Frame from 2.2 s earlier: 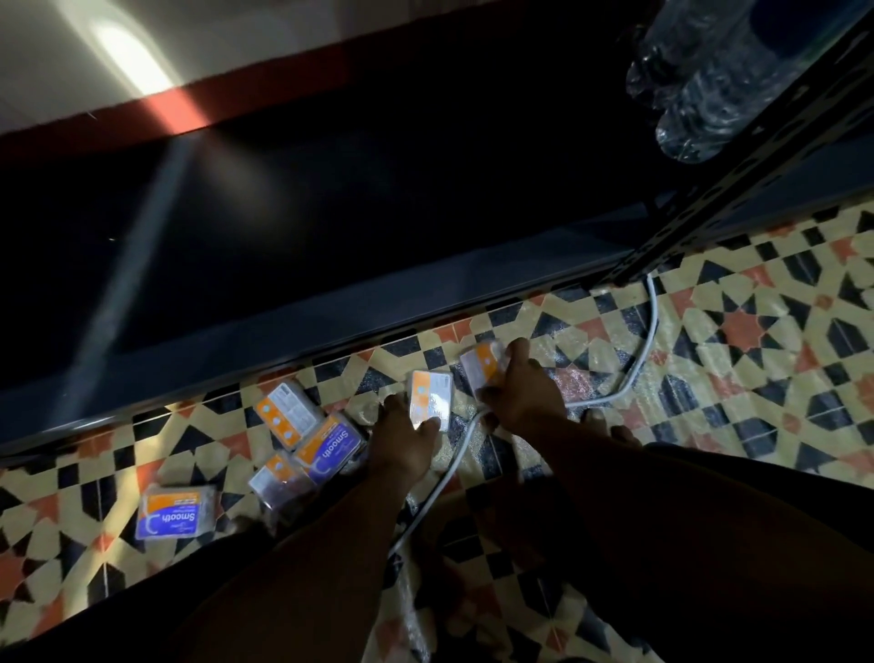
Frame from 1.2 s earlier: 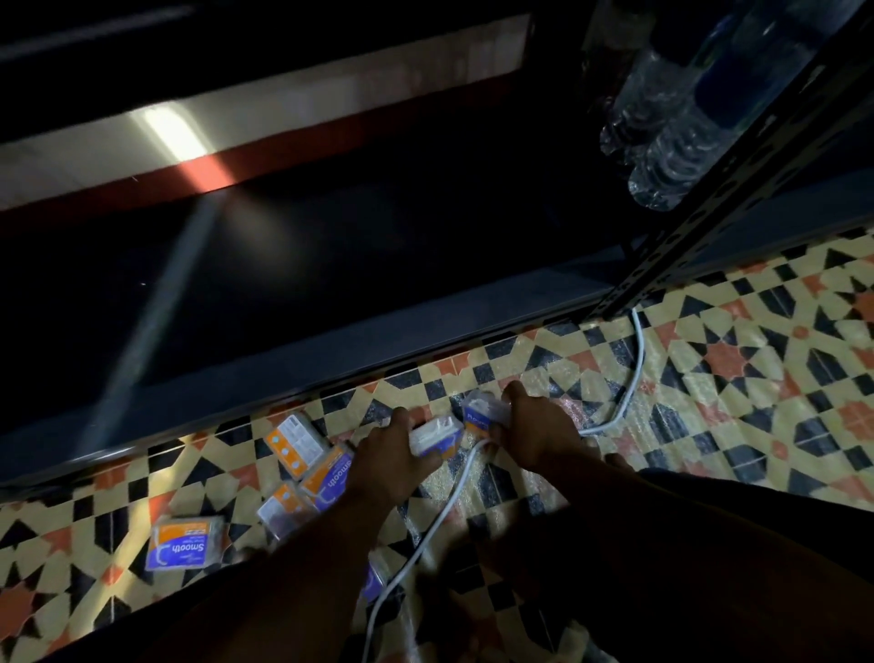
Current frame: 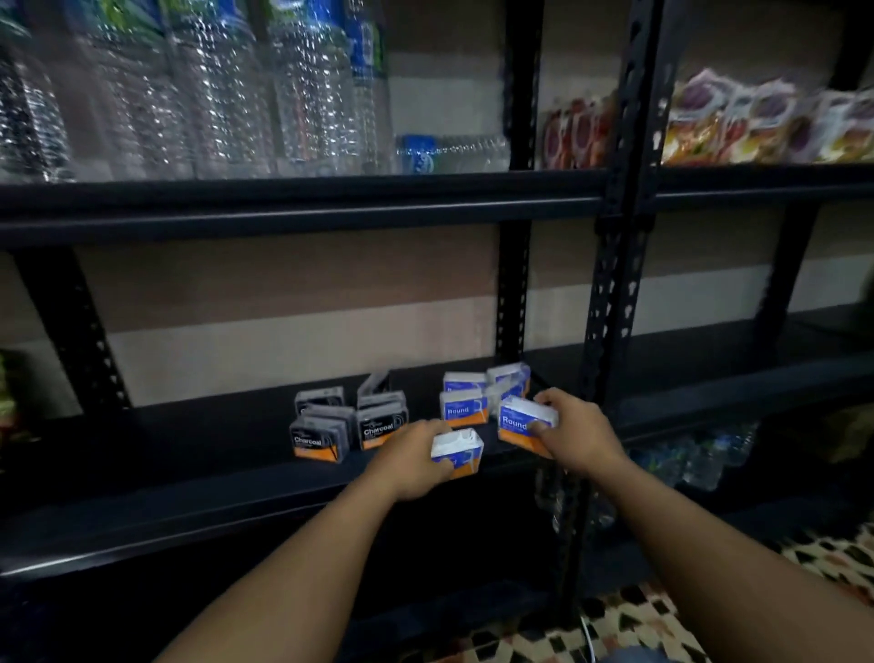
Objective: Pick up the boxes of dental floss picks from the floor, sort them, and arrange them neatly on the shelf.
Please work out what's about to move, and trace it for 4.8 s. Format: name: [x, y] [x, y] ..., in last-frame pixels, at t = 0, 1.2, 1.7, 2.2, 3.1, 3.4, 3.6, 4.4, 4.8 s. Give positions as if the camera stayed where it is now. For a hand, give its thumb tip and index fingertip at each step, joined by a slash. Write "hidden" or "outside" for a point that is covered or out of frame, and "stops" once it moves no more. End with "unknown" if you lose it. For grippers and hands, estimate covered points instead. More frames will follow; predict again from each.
blue Round floss pick box: [457, 452] [464, 421] stops
blue Round floss pick box: [527, 425] [508, 404] stops
left hand: [450, 463]/[454, 438] [453, 449]/[437, 399] [425, 510]/[415, 486] outside/[338, 628] outside outside outside outside outside
right hand: [534, 425]/[534, 403] [506, 438]/[527, 393] [447, 503]/[455, 482] [382, 651]/[385, 614] outside outside outside outside outside

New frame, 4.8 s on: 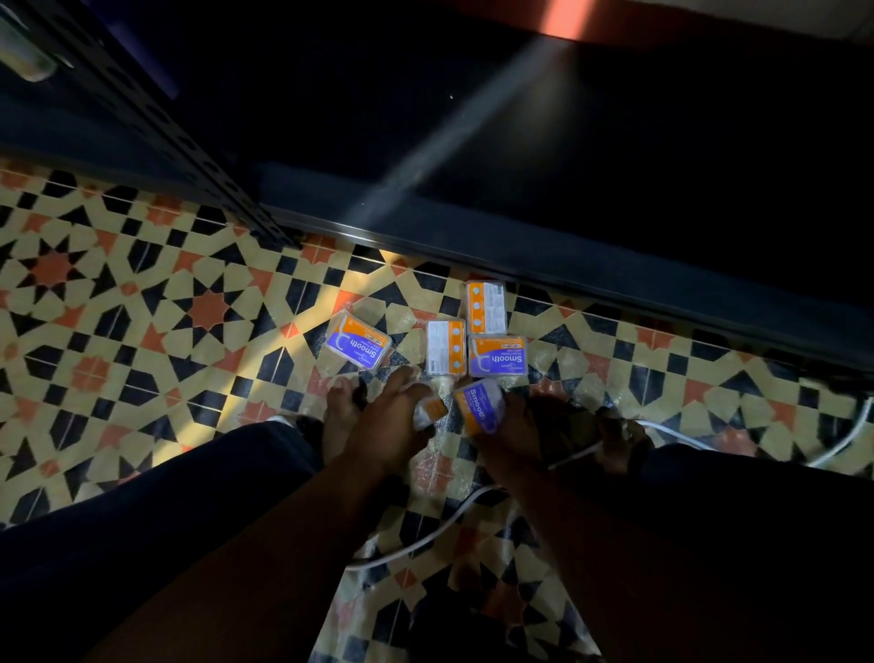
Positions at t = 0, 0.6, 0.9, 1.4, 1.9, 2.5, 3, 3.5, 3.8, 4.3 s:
purple Smooth floss pick box: [429, 410] [413, 338] [354, 250] hidden hidden hidden hidden hidden hidden hidden
purple Smooth floss pick box: [481, 406] [542, 341] [646, 191] hidden hidden hidden hidden hidden hidden hidden
left hand: [437, 429]/[439, 391] [421, 380]/[416, 342] [369, 315]/[304, 230] unknown
right hand: [472, 427]/[495, 407] [539, 390]/[560, 357] [640, 317]/[697, 201] unknown

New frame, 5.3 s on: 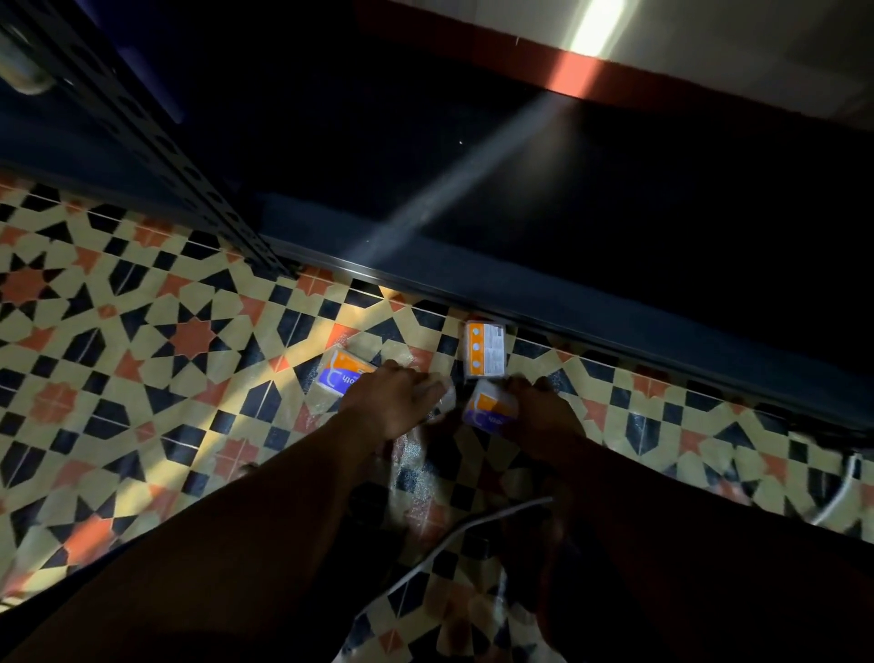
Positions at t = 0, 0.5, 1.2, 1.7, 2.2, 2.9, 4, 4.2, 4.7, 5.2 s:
purple Smooth floss pick box: [440, 401] [425, 382] [392, 356] hidden hidden outside stops
purple Smooth floss pick box: [490, 407] [493, 399] [542, 368] hidden outside outside stops
purple Smooth floss pick box: [485, 349] [485, 349] [485, 349] [485, 349] [485, 349] [485, 349] [485, 349] [485, 349] [480, 341] [440, 356]
left hand: [447, 381]/[431, 384] [424, 401]/[418, 381] [383, 386]/[395, 293] unknown
right hand: [490, 427]/[506, 386] [494, 416]/[512, 388] [567, 412]/[560, 344] unknown

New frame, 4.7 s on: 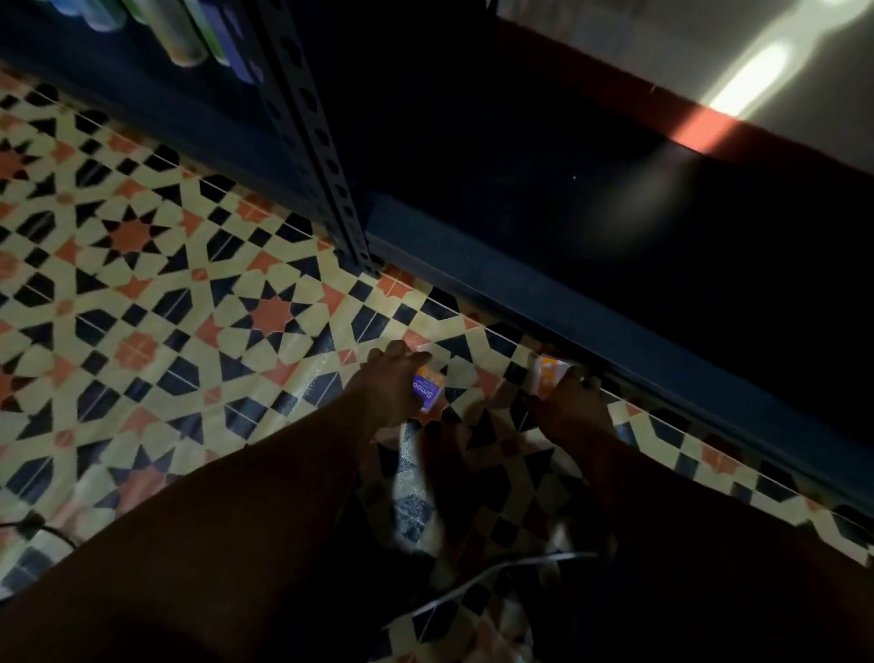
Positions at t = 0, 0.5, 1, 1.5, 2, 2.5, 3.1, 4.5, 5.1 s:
purple Smooth floss pick box: [427, 388] [416, 393] [419, 397] [414, 407] [396, 355] hidden hidden hidden hidden
purple Smooth floss pick box: [549, 376] [508, 383] [526, 378] [526, 399] [570, 365] hidden hidden hidden hidden
left hand: [419, 399]/[425, 349] [414, 418]/[408, 364] [426, 426]/[409, 374] [418, 418]/[414, 379] [404, 368]/[392, 316] unknown
right hand: [521, 396]/[575, 373] [512, 403]/[522, 370] [516, 391]/[536, 378] [521, 416]/[537, 407] [595, 405]/[599, 351] unknown

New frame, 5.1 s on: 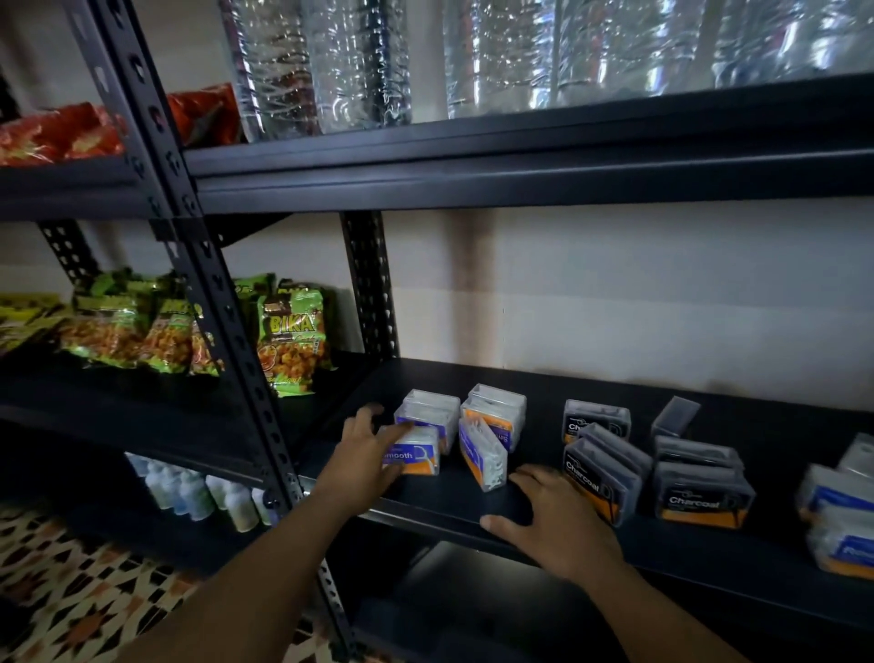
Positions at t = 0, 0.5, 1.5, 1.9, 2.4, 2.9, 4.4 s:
left hand: [400, 463]/[409, 418] [404, 449]/[421, 412] [424, 405]/[424, 389] [426, 412]/[422, 411] [434, 392]/[433, 378] [441, 399]/[441, 387] [479, 454]/[502, 431]
right hand: [484, 513]/[507, 461] [486, 514]/[507, 463] [485, 512]/[508, 461] [484, 513]/[508, 461] [485, 511]/[508, 463] [486, 511]/[507, 463] [516, 530]/[524, 476]

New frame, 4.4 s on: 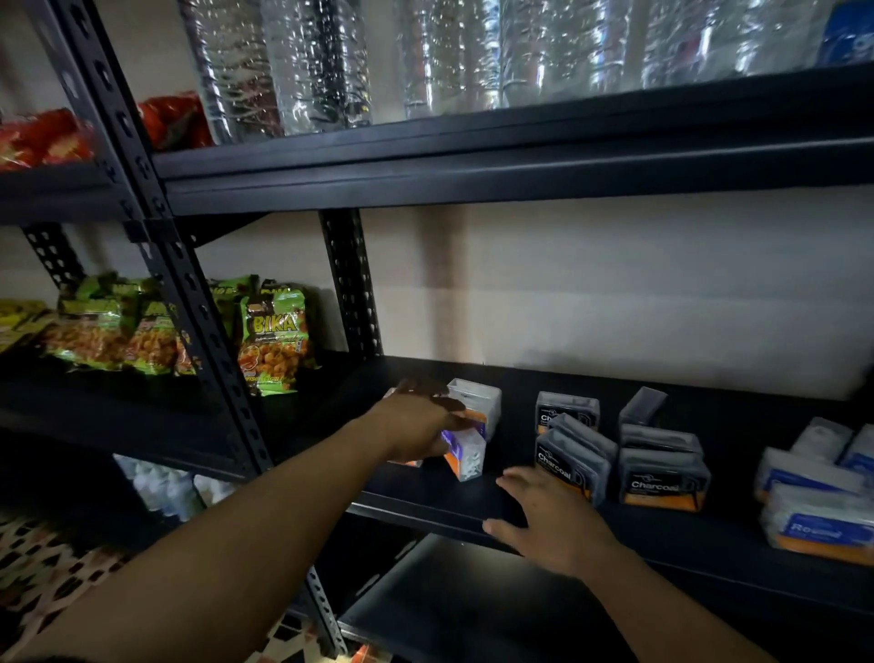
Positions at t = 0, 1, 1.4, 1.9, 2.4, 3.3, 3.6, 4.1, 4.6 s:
left hand: [450, 445]/[474, 423] [454, 445]/[456, 427] [454, 445]/[457, 420] [460, 397]/[468, 382] [463, 414]/[467, 398] [460, 414]/[464, 410] [460, 412]/[467, 407] [460, 413]/[467, 400] [472, 408]/[489, 375]

